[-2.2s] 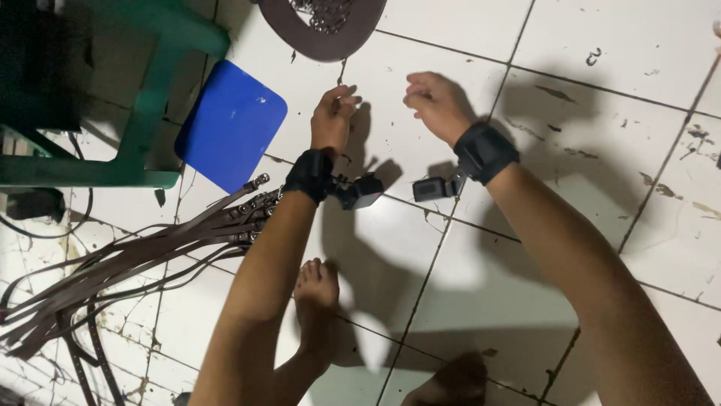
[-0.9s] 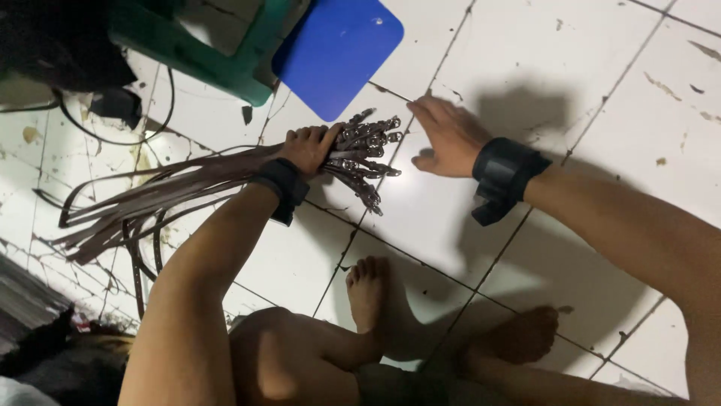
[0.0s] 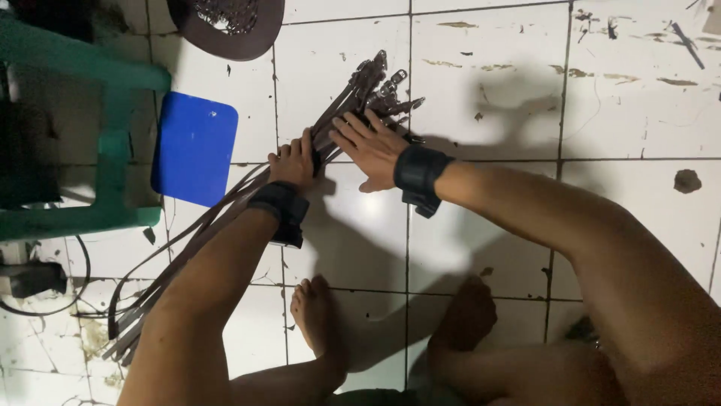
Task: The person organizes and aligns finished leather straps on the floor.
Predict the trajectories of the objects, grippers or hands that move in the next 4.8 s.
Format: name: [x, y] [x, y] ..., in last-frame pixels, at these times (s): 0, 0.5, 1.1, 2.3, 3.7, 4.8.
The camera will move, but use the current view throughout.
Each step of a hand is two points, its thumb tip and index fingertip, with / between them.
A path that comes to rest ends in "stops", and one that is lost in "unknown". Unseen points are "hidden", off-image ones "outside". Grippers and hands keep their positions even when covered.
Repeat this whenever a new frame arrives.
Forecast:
bundle of brown leather straps: [261, 186] [257, 194] [247, 187] [273, 184] [259, 195] [262, 228]
brown leather strap with buckle: hidden hidden hidden [324, 163] [385, 106] [385, 106]
left hand: [313, 166]/[305, 127] [308, 184]/[301, 152] [270, 202]/[261, 164] [370, 134]/[371, 136] [328, 168]/[334, 147] [340, 196]/[343, 188]
right hand: [363, 186]/[338, 124] [400, 158]/[374, 114] [418, 156]/[413, 123] [472, 130]/[467, 119] [497, 149]/[502, 134] [425, 185]/[418, 160]

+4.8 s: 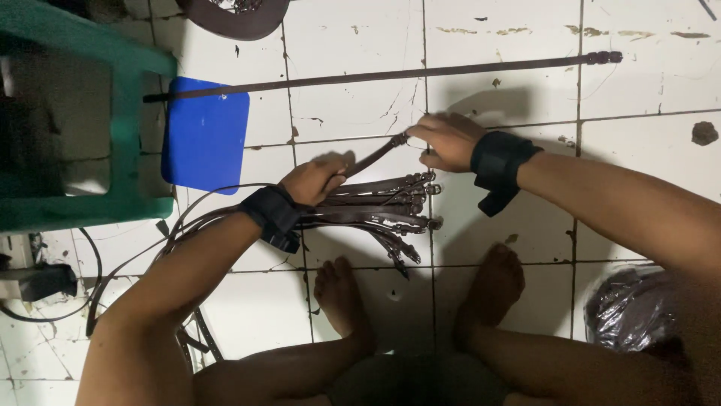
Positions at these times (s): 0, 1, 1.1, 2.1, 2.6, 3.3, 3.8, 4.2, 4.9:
brown leather strap with buckle: [270, 203] [283, 200] [283, 201] [399, 112] [380, 98] [367, 100] [373, 84] stops
left hand: [343, 178]/[345, 170] [392, 171]/[397, 173] [393, 173]/[399, 175] [245, 123]/[235, 121] [229, 128]/[227, 112] [244, 133]/[233, 109] [280, 151]/[280, 142] [378, 208]/[379, 195] [310, 157]/[305, 167]
right hand: [425, 157]/[416, 132] [437, 188]/[430, 155] [434, 189]/[425, 148] [593, 112]/[596, 96] [606, 103]/[619, 97] [595, 120]/[607, 102] [535, 123]/[546, 110] [415, 195]/[413, 182] [592, 124]/[602, 118]

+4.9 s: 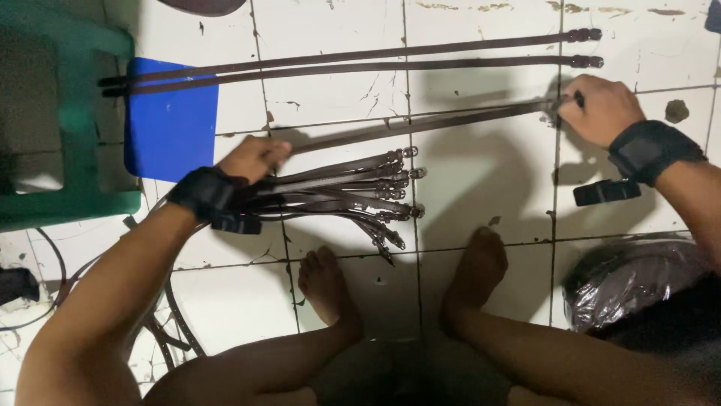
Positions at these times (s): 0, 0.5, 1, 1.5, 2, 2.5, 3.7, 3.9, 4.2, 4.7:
brown leather strap with buckle: [321, 143] [358, 93] [354, 89] [353, 88] [359, 96] [355, 89] [349, 73] stops
brown leather strap with buckle: hidden hidden hidden hidden hidden hidden [245, 179] [250, 176] [267, 169] [331, 126]
left hand: [285, 147]/[281, 157] [193, 102]/[181, 105] [230, 121]/[219, 97] [230, 112]/[221, 101] [217, 114]/[219, 106] [218, 117]/[214, 108] [308, 165]/[322, 159] [330, 154]/[337, 152] [361, 142]/[368, 140] [322, 133]/[320, 135]
right hand: [564, 103]/[573, 97] [598, 95]/[604, 91] [564, 105]/[567, 86] [570, 96]/[578, 83] [573, 98]/[579, 80] [582, 94]/[597, 70] [404, 152]/[392, 130] [410, 143]/[406, 134] [415, 154]/[411, 138] [528, 115]/[526, 100]

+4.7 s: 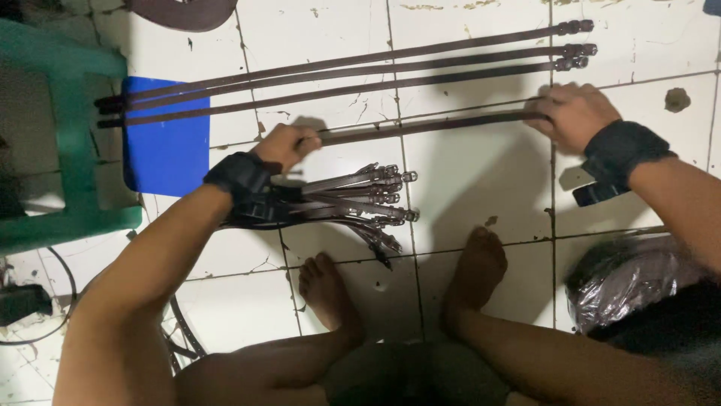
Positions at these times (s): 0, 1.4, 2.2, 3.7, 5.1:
brown leather strap with buckle: [327, 139] [361, 109] [344, 105] stops
brown leather strap with buckle: hidden hidden hidden [357, 116] [341, 119]
left hand: [320, 144]/[318, 145] [198, 134]/[187, 119] [367, 175]/[371, 156] [201, 138]/[189, 122] [316, 155]/[310, 167]
right hand: [526, 123]/[524, 109] [604, 109]/[620, 100] [400, 174]/[393, 154] [574, 117]/[585, 103] [493, 146]/[489, 129]

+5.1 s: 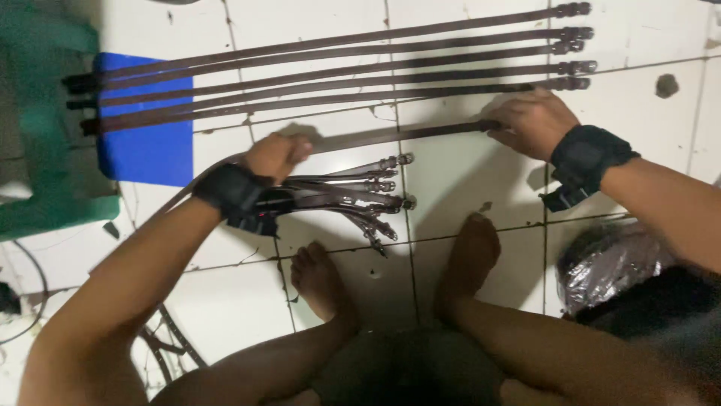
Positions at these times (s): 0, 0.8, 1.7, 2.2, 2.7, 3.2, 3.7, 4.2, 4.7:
brown leather strap with buckle: [287, 150] [374, 121] [354, 116] [335, 118] stops
brown leather strap with buckle: hidden hidden hidden hidden [234, 199] [284, 166] [395, 154] [345, 140] [339, 131]
left hand: [310, 145]/[303, 157] [177, 136]/[170, 131] [152, 143]/[146, 138] [241, 175]/[232, 173] [348, 177]/[345, 165] [333, 153]/[330, 152] [216, 174]/[210, 173] [131, 155]/[123, 153] [133, 152]/[123, 156]
right hand: [492, 134]/[488, 117] [593, 126]/[601, 110] [582, 120]/[596, 100] [535, 133]/[544, 119] [404, 174]/[400, 158] [476, 146]/[474, 130] [662, 148]/[679, 140] [595, 148]/[621, 139] [577, 141]/[591, 137]

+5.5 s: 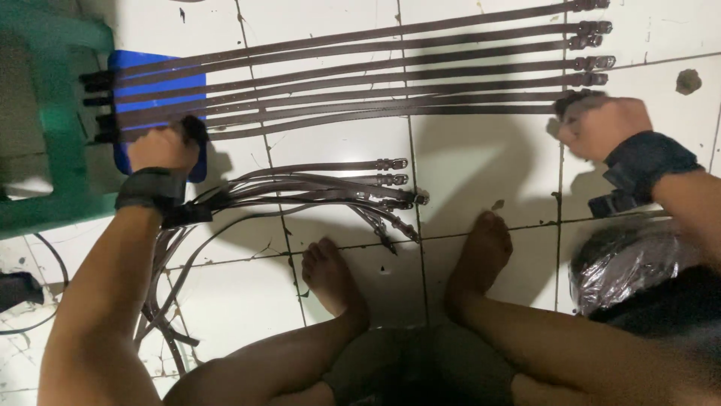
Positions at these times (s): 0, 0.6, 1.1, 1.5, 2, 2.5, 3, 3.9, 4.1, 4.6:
brown leather strap with buckle: [347, 116] [333, 115] stops
brown leather strap with buckle: [248, 177] [243, 181] [244, 186] [244, 186] [267, 155] [332, 147] [337, 125] [336, 128] [337, 126] [340, 122]
left hand: [186, 144]/[174, 141] [320, 165]/[315, 154] [336, 164]/[340, 164] [344, 166]/[350, 169] [287, 154]/[285, 157] [223, 157]/[212, 156] [141, 146]/[129, 145] [154, 156]/[141, 149] [165, 156]/[151, 148] [271, 159]/[272, 155]
right hand: [558, 132]/[570, 125] [421, 155]/[423, 141] [392, 170]/[389, 153] [400, 172]/[403, 152] [467, 141]/[471, 130] [582, 152]/[594, 136] [586, 149]/[595, 122] [581, 139]/[602, 133] [578, 132]/[600, 128] [470, 161]/[475, 146]

